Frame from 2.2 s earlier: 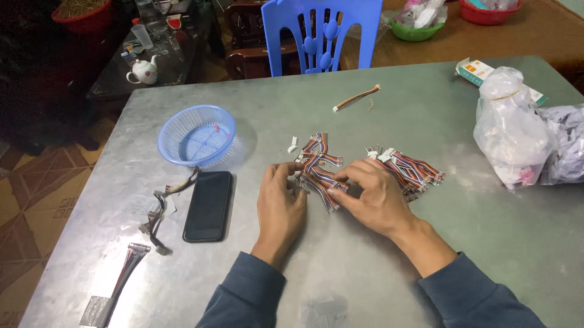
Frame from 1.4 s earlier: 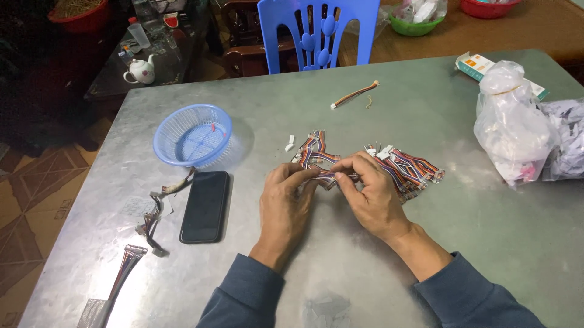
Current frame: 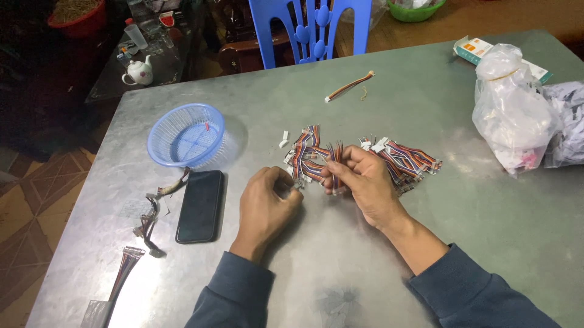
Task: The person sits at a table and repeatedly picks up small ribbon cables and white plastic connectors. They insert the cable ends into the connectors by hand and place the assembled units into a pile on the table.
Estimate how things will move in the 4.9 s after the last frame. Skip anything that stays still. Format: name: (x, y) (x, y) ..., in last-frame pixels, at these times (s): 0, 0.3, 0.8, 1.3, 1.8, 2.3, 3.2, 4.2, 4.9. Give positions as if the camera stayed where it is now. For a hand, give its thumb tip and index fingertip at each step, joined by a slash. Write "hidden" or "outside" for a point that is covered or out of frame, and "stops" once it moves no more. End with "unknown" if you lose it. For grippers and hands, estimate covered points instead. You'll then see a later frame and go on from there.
multicolored ribbon cable: (336, 169) (337, 164) (330, 167) (323, 174) (325, 174) (326, 172) stops
small white plastic connector: hidden (293, 191) (307, 173) (306, 173) (308, 175) (312, 174) stops
left hand: (296, 192)/(292, 186) (296, 195)/(293, 189) (302, 173)/(310, 165) (303, 175)/(306, 163) (308, 179)/(309, 166) (310, 178)/(312, 169) (310, 182)/(312, 165) (314, 176)/(316, 171) (312, 182)/(314, 168)
right hand: (328, 162)/(327, 162) (331, 163)/(329, 163) (322, 174)/(326, 172) (314, 183)/(315, 180) (314, 184)/(320, 185) (314, 179)/(317, 179) (317, 183)/(320, 178) (315, 180)/(321, 175) (320, 182)/(322, 176)

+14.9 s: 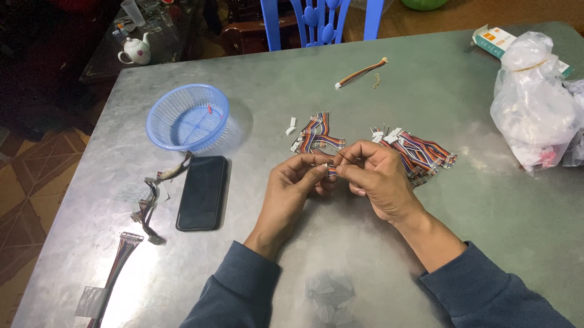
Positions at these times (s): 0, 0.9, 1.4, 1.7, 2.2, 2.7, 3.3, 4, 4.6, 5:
multicolored ribbon cable: (335, 170) (335, 167) (334, 170) (334, 173) (334, 172) (373, 171) hidden hidden hidden hidden
small white plastic connector: (328, 168) (327, 168) (327, 169) (327, 170) (327, 170) (358, 146) (379, 136) stops
multicolored ribbon cable: hidden hidden hidden hidden hidden (332, 162) (329, 165) (336, 170) (327, 157) (346, 149)
left hand: (326, 166)/(330, 161) (327, 170)/(328, 161) (329, 169)/(331, 163) (325, 169)/(331, 161) (326, 169)/(332, 161) (285, 165)/(294, 149) (308, 181)/(311, 169) (305, 173)/(303, 171) (304, 160)/(299, 141) (314, 163)/(308, 153)
right hand: (335, 170)/(341, 167) (328, 173)/(334, 171) (335, 171)/(339, 169) (334, 173)/(339, 172) (334, 174)/(336, 171) (367, 149)/(369, 146) (344, 174)/(337, 159) (335, 178)/(331, 164) (339, 165)/(332, 162) (340, 160)/(340, 158)

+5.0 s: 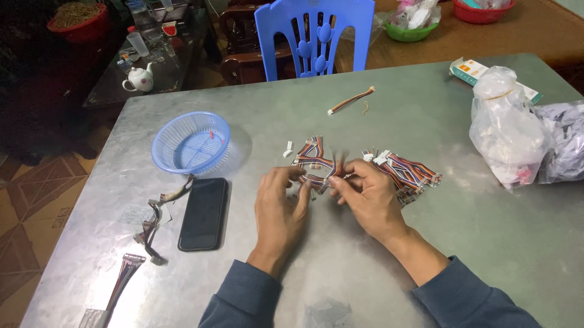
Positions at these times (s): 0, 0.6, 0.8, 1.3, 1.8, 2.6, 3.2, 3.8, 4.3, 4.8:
multicolored ribbon cable: (339, 170) (325, 173) (336, 176) (341, 172) (340, 174) (332, 181) (330, 182) (333, 184) stops
left hand: (309, 183)/(303, 174) (320, 186)/(322, 185) (313, 186)/(317, 184) (314, 198)/(307, 193) (312, 195)/(310, 190) (317, 192)/(318, 182) (312, 182)/(316, 173) (315, 187)/(316, 172) (315, 190)/(318, 175) (319, 186)/(319, 179)
right hand: (333, 180)/(333, 179) (327, 178)/(330, 175) (331, 171)/(329, 169) (332, 182)/(333, 180) (327, 185)/(331, 183) (325, 190)/(329, 187) (325, 192)/(329, 191) (324, 193)/(329, 191) (319, 195)/(323, 192) (321, 188)/(323, 185)

